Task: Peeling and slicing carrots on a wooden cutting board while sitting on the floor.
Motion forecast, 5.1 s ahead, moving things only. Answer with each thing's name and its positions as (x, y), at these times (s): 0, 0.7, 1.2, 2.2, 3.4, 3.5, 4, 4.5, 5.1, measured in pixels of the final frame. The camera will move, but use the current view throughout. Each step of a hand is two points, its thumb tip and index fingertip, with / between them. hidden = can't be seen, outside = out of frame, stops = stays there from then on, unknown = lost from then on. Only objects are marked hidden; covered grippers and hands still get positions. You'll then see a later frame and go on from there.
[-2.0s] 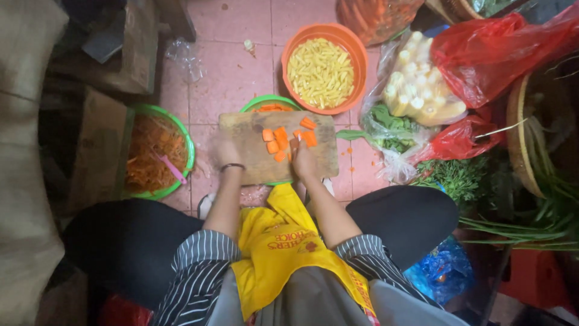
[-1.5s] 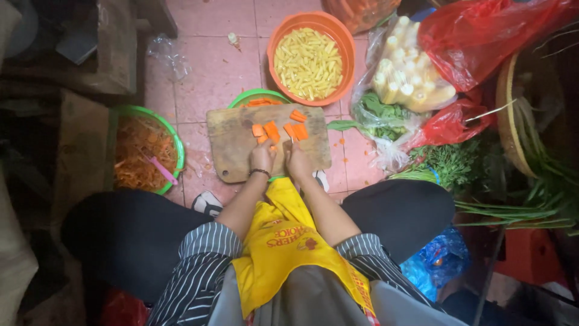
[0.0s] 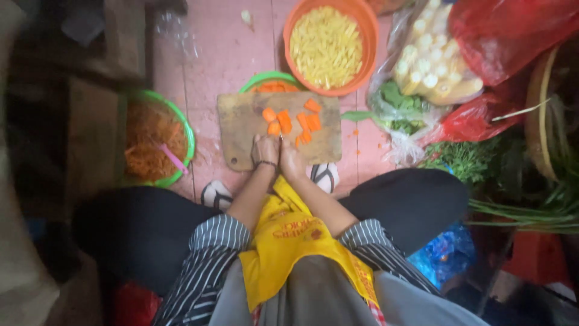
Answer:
carrot chunk: (274, 129) (274, 129) (282, 143) (282, 143) (284, 145) hidden hidden hidden hidden
carrot chunk: (269, 115) (269, 115) (269, 115) (269, 115) (269, 115) (269, 115) (277, 118) (275, 131) (281, 137)
left hand: (276, 141)/(276, 143) (270, 139)/(269, 137) (278, 145)/(276, 138) (281, 138)/(279, 138) (276, 142)/(278, 138) (277, 141)/(279, 137) (266, 119)/(269, 122) (271, 133)/(272, 130) (278, 134)/(275, 131)

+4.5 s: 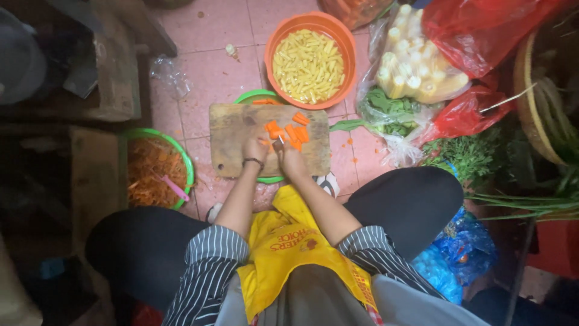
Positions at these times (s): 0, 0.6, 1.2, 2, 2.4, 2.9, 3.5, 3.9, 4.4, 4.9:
small cleaver knife: (279, 143) (270, 142) (268, 145) (270, 147) (270, 153) (278, 140) (277, 135) stops
flat carrot slice: hidden hidden hidden hidden hidden (250, 128) (238, 118) stops
flat carrot slice: hidden hidden hidden hidden hidden (257, 138) (271, 145) (271, 146) (268, 142) (271, 141)
left hand: (265, 145)/(265, 141) (269, 145)/(265, 142) (267, 145)/(265, 144) (263, 141)/(263, 145) (278, 136)/(278, 125) (258, 140)/(255, 132) (271, 149)/(267, 143) (273, 152)/(268, 139) (260, 139)/(261, 130) (273, 144)/(268, 139)
right hand: (280, 150)/(286, 147) (277, 146)/(277, 148) (275, 152)/(276, 149) (276, 155)/(277, 152) (275, 159)/(279, 156) (280, 147)/(284, 145) (278, 141)/(283, 142) (279, 142)/(284, 141) (278, 140)/(284, 142) (278, 140)/(279, 143)

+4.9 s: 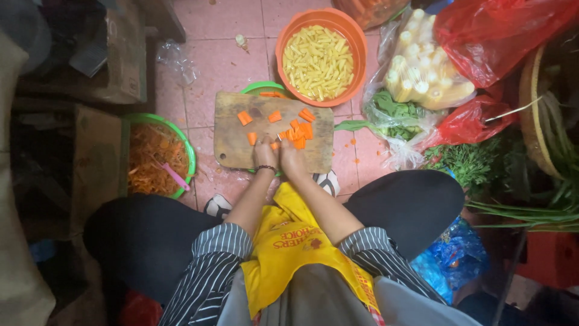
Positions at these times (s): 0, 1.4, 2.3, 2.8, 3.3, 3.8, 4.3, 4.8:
flat carrot slice: (244, 118) (244, 118) (244, 118) (244, 118) (244, 118) (250, 127) (277, 156) (274, 154)
left hand: (276, 147)/(271, 143) (256, 139)/(256, 135) (268, 143)/(268, 142) (268, 145)/(268, 146) (267, 148)/(266, 148) (245, 124)/(246, 131) (275, 159)/(270, 149) (271, 151)/(270, 148)
right hand: (282, 144)/(282, 147) (279, 147)/(283, 145) (275, 146)/(276, 139) (274, 150)/(277, 148) (277, 149)/(277, 150) (276, 156)/(281, 154) (283, 150)/(286, 149) (280, 148)/(278, 153)

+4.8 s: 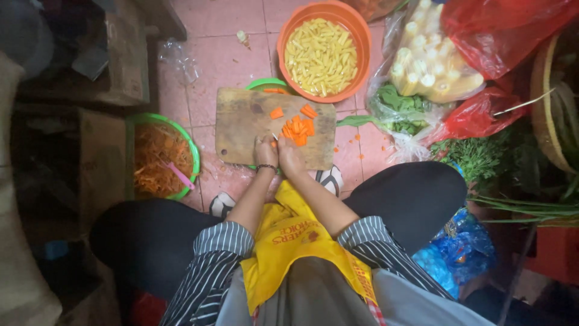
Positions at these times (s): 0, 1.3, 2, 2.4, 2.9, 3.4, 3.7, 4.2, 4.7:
small cleaver knife: (275, 138) (277, 139) (284, 134) (280, 132) (277, 129) (278, 133) (270, 135) (321, 120) (298, 121)
flat carrot slice: (276, 112) (276, 112) (273, 133) (276, 141) hidden hidden hidden hidden hidden
left hand: (273, 144)/(272, 141) (273, 138)/(267, 137) (270, 135)/(273, 133) (272, 143)/(273, 137) (275, 135)/(274, 135) (272, 140)/(271, 139) (267, 138)/(266, 140) (293, 117)/(284, 106) (253, 105)/(250, 100)
right hand: (281, 140)/(280, 146) (281, 147)/(283, 147) (287, 142)/(291, 141) (284, 141)/(287, 137) (282, 135)/(283, 138) (286, 134)/(279, 136) (274, 143)/(275, 141) (318, 129)/(324, 125) (301, 129)/(304, 122)

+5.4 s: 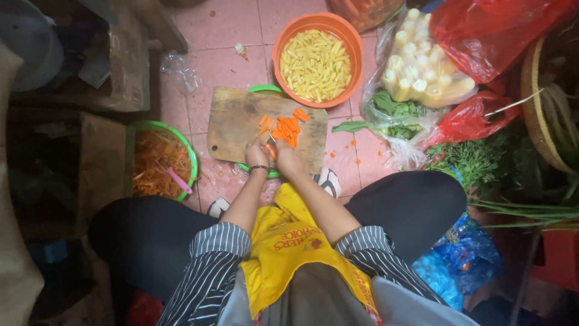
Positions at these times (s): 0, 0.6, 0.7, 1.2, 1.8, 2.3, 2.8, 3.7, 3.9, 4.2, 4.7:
small cleaver knife: (270, 139) (270, 137) (269, 139) (265, 141) (320, 118) (261, 159) (271, 136) (266, 135) (262, 137) (259, 139) (305, 112)
left hand: (264, 149)/(264, 146) (261, 148)/(262, 145) (261, 149)/(260, 145) (264, 145)/(263, 146) (291, 126)/(294, 123) (247, 122)/(240, 118) (264, 148)/(259, 142) (260, 146)/(257, 142) (260, 142)/(259, 142) (259, 141)/(258, 142) (290, 128)/(283, 117)
right hand: (276, 147)/(277, 147) (276, 146)/(278, 145) (273, 146)/(277, 145) (271, 151)/(273, 148) (320, 124)/(328, 115) (269, 167)/(271, 157) (276, 143)/(277, 139) (271, 142)/(270, 139) (267, 144)/(270, 142) (264, 147)/(265, 142) (303, 119)/(309, 114)

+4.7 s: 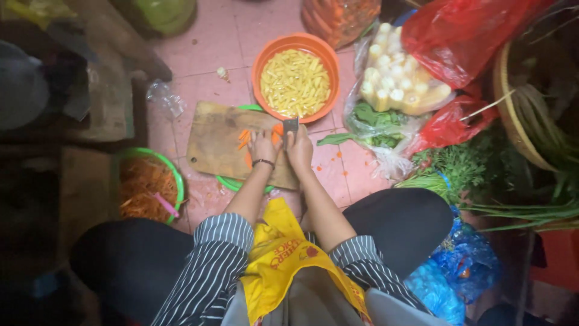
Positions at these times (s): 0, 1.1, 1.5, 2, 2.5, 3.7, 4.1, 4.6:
small cleaver knife: (290, 126) (260, 154) (251, 154) (248, 156) (249, 154) (304, 139) stops
left hand: (279, 142)/(271, 132) (252, 162)/(249, 157) (247, 161)/(248, 159) (250, 160)/(249, 157) (249, 160)/(250, 160) (277, 141)/(279, 135) (283, 145)/(285, 138) (285, 140)/(286, 136)
right hand: (289, 132)/(295, 127) (263, 161)/(267, 158) (256, 161)/(260, 158) (251, 159)/(254, 158) (253, 162)/(257, 161) (301, 145)/(309, 142) (304, 142)/(311, 139) (304, 141)/(312, 138)

